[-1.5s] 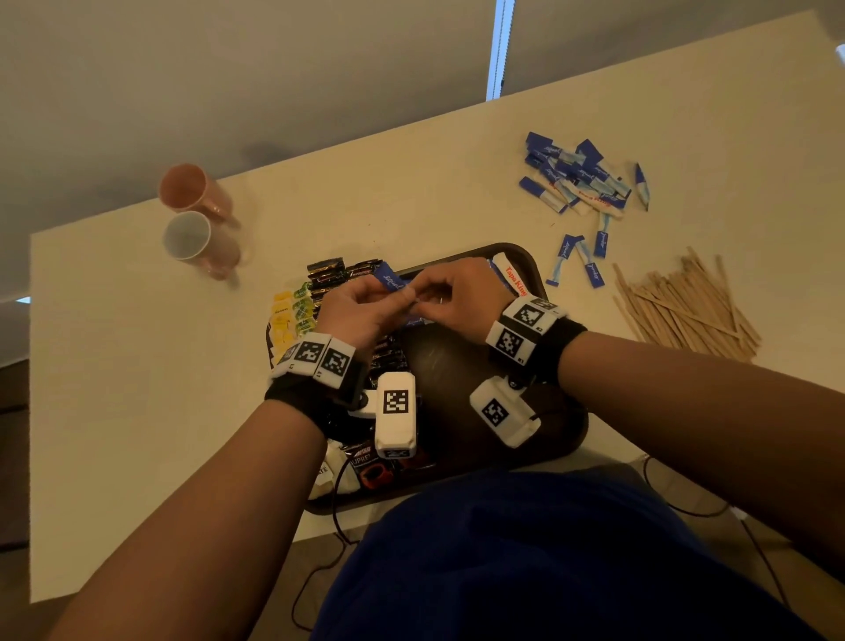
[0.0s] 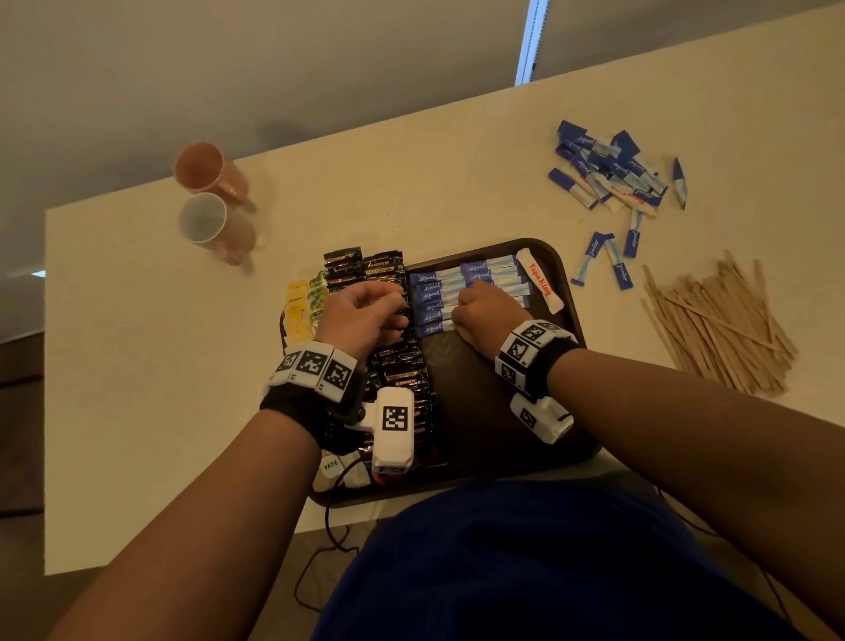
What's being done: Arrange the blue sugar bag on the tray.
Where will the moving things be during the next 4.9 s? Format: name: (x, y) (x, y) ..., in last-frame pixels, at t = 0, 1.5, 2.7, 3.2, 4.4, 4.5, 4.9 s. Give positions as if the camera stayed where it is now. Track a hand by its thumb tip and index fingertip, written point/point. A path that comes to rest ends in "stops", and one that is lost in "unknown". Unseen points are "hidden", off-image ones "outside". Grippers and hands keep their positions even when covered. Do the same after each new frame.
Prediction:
blue sugar sachet: hidden hidden (576, 216) (510, 242) (504, 343) (501, 342) (492, 329)
blue sugar sachet: hidden hidden (503, 224) (465, 256) (418, 270) (416, 271) (411, 265)
white sachet with red lettering: hidden hidden (521, 272) (476, 277) (434, 296) (431, 297) (427, 291)
blue sugar sachet: hidden hidden (518, 205) (489, 224) (437, 244) (434, 244) (429, 241)
left hand: (398, 296)/(401, 290) (576, 240)/(584, 236) (541, 258)/(550, 269) (499, 284)/(501, 271) (452, 291)/(459, 277) (450, 289)/(456, 277) (444, 288)/(451, 275)
right hand: (458, 324)/(463, 324) (617, 179)/(625, 165) (525, 242)/(543, 250) (487, 263)/(491, 269) (510, 341)/(512, 331) (510, 338)/(510, 335) (496, 319)/(494, 316)

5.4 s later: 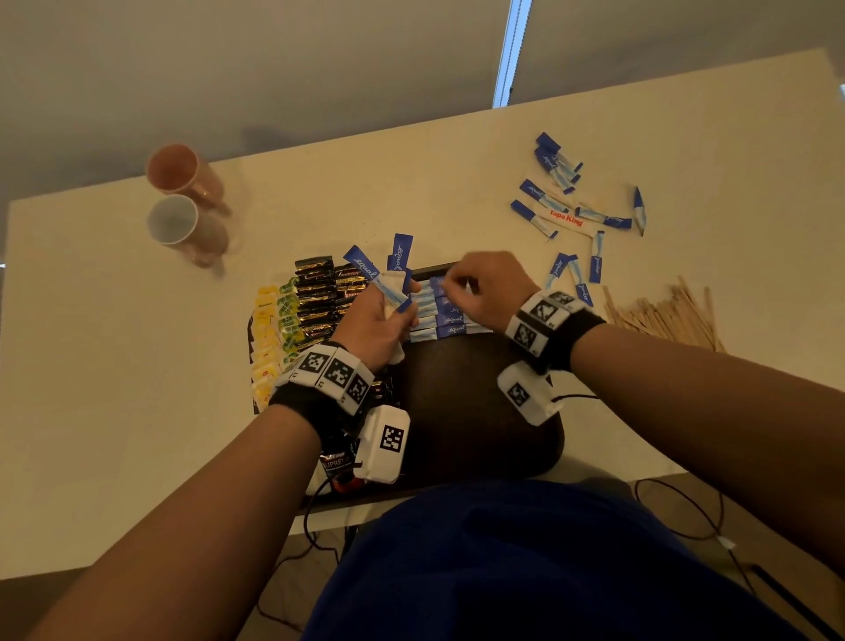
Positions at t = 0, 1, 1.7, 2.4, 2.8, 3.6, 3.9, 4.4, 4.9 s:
blue sugar sachet: (376, 278) (445, 312) (405, 355) (418, 350) stops
white sachet with red lettering: (395, 301) (357, 298) (344, 313) (390, 295) (406, 285) (411, 278) (420, 280) (483, 267) (509, 293)
blue sugar sachet: (400, 255) (359, 258) (345, 274) (386, 253) (406, 245) (391, 230) (392, 237) (421, 250) (414, 255)
blue sugar sachet: hidden hidden hidden hidden (393, 271) (379, 257) (379, 260) (386, 259) (377, 262)
left hand: (412, 300)/(418, 288) (374, 299)/(378, 295) (363, 315)/(364, 312) (398, 292)/(415, 299) (414, 285)/(419, 291) (403, 267)/(415, 281) (396, 269)/(401, 286) (412, 278)/(411, 288) (401, 277)/(406, 290)
right hand: (440, 281)/(446, 288) (433, 317)/(440, 316) (414, 344)/(417, 340) (399, 259)/(405, 277) (417, 271)/(423, 276) (420, 262)/(414, 259) (425, 257)/(432, 260) (482, 241)/(487, 236) (505, 273)/(516, 271)

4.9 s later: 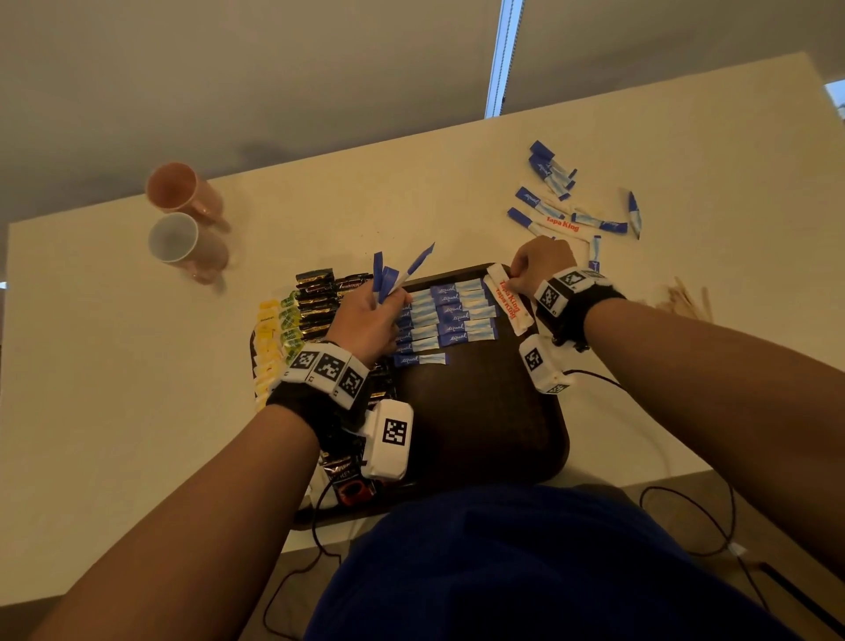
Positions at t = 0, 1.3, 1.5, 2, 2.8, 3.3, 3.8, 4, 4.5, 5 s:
blue sugar sachet: (413, 267) (461, 358) (459, 356) hidden hidden hidden (454, 352) hidden hidden hidden
blue sugar sachet: (388, 283) (367, 321) (363, 318) (370, 320) (375, 318) (418, 355) (451, 384) (442, 385) (410, 371) (412, 365)
blue sugar sachet: (378, 275) (352, 319) (349, 318) (352, 311) (367, 312) (360, 325) (358, 335) (357, 336) (361, 343) (370, 333)
left hand: (401, 289)/(407, 302) (385, 326)/(385, 335) (379, 321)/(383, 335) (365, 309)/(386, 333) (381, 326)/(402, 341) (369, 334)/(389, 343) (365, 338)/(388, 350) (365, 336)/(389, 350) (364, 345)/(391, 353) (375, 338)/(381, 343)
right hand: (504, 281)/(514, 278) (469, 365)/(471, 349) (468, 358)/(469, 350) (430, 365)/(428, 352) (385, 317)/(389, 321) (436, 375)/(440, 373) (454, 384)/(458, 382) (449, 385)/(456, 380) (423, 364)/(420, 357) (427, 360)/(425, 358)

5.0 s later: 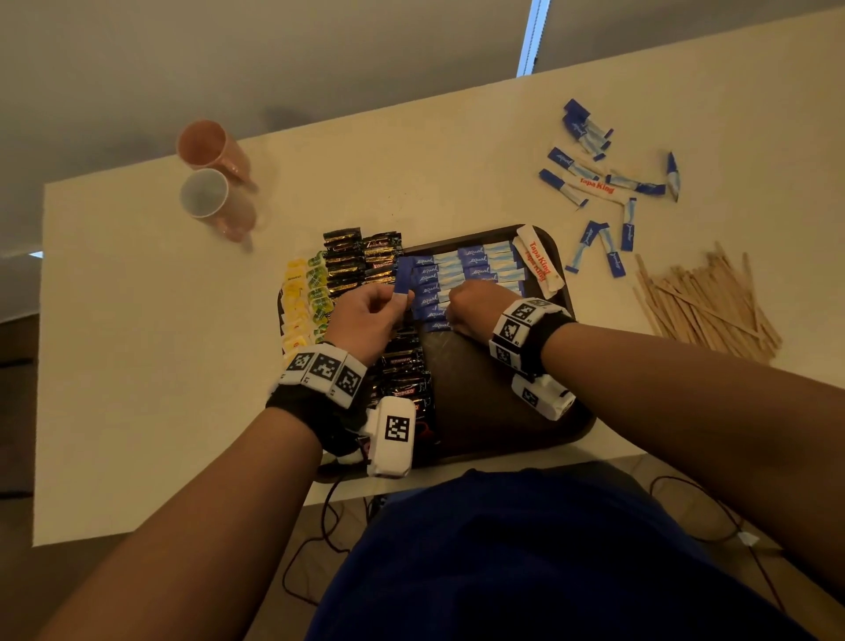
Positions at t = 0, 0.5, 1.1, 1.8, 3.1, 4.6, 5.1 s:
blue sugar sachet: (438, 325) (463, 326) (463, 326) (463, 326) hidden hidden hidden
blue sugar sachet: (403, 280) (439, 281) (502, 293) (499, 326) (543, 302) hidden hidden
blue sugar sachet: hidden hidden hidden hidden hidden (457, 209) (476, 204)
white sachet with red lettering: hidden hidden hidden hidden hidden (468, 313) (408, 344)
left hand: (404, 292)/(411, 297) (449, 298)/(445, 286) (478, 296)/(482, 282) (432, 287)/(445, 288) (540, 256)/(549, 255) (478, 229)/(488, 248) (433, 240)/(451, 271)
right hand: (454, 321)/(452, 319) (456, 287)/(452, 281) (506, 296)/(500, 284) (507, 326)/(502, 318) (588, 179)/(599, 160) (488, 209)/(493, 222) (469, 199)/(475, 210)

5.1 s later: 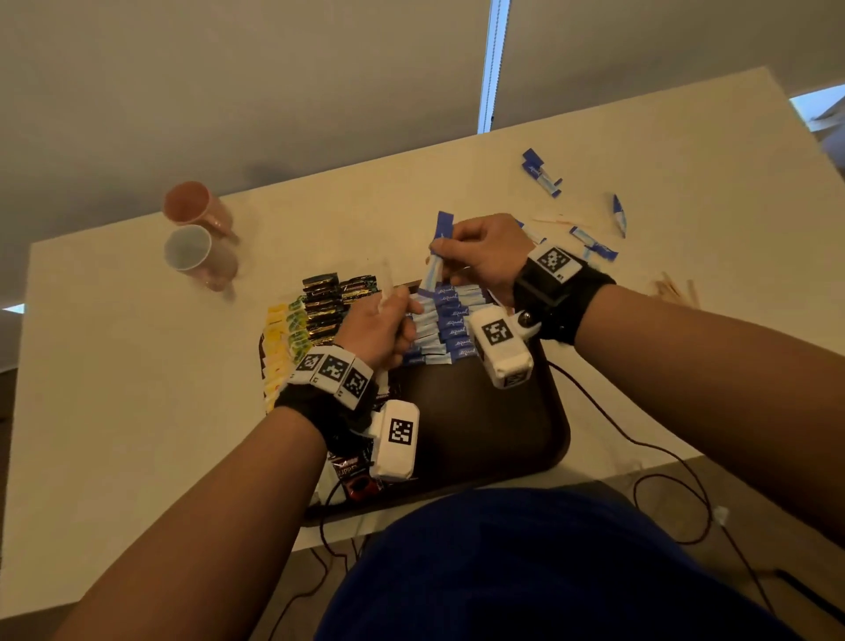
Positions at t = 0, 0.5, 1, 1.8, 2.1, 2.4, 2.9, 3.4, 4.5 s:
blue sugar sachet: (438, 250) (421, 380) (422, 377) (419, 371) (417, 369) (413, 369) (424, 371) stops
blue sugar sachet: (437, 255) (440, 336) (443, 397) (443, 397) (443, 397) (443, 397) (443, 397) (443, 399) hidden
white sachet with red lettering: (383, 381) (355, 396) (348, 400) (346, 395) (344, 395) (344, 396) (345, 397) (352, 396) (382, 322)
white sachet with red lettering: (387, 280) (354, 301) (341, 305) (339, 300) (338, 299) (338, 300) (340, 300) (347, 301) (349, 269)
left hand: (401, 283)/(420, 310) (370, 300)/(389, 324) (358, 303)/(377, 327) (357, 300)/(374, 324) (355, 299)/(374, 322) (355, 299)/(373, 321) (356, 299)/(374, 322) (364, 301)/(382, 323) (371, 274)/(386, 275)
right hand: (432, 245)/(438, 255) (432, 388)/(429, 374) (439, 381)/(440, 370) (434, 374)/(439, 368) (438, 368)/(434, 368) (429, 368)/(422, 366) (436, 349)/(433, 348) (452, 396)/(454, 387) (388, 345)/(400, 345)

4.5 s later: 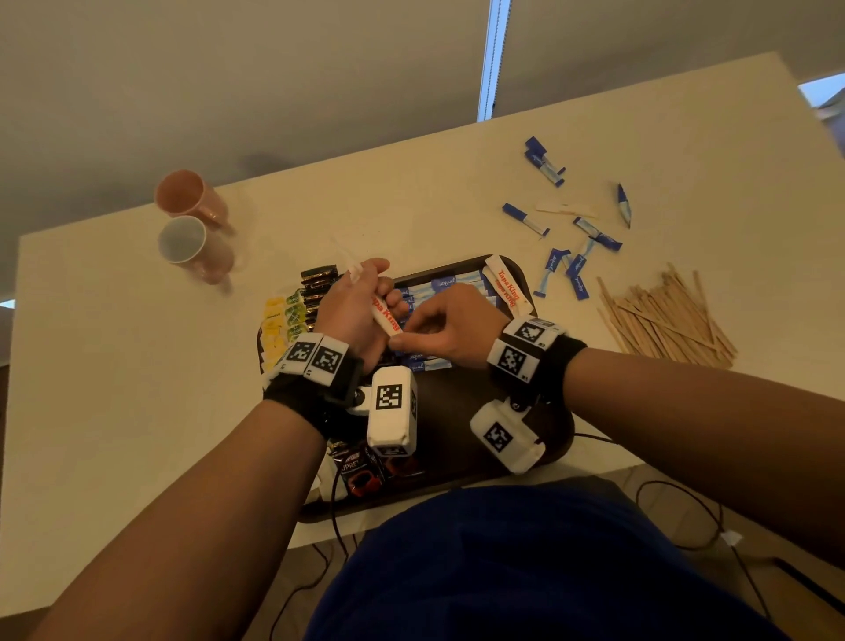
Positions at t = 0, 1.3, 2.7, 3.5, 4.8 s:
white sachet with red lettering: (384, 316) (503, 299) hidden (501, 301) (501, 301)
white sachet with red lettering: (350, 262) (378, 265) (423, 287) (508, 270) (518, 284)
white sachet with red lettering: (565, 210) (565, 210) (565, 210) (565, 210) (553, 199)
left hand: (372, 266)/(388, 267) (394, 277)/(411, 288) (423, 297)/(423, 290) (408, 300)/(404, 293) (467, 266)/(472, 265)
right hand: (391, 339)/(402, 339) (515, 296)/(531, 306) (429, 283)/(427, 286) (505, 255)/(507, 255) (560, 194)/(564, 198)

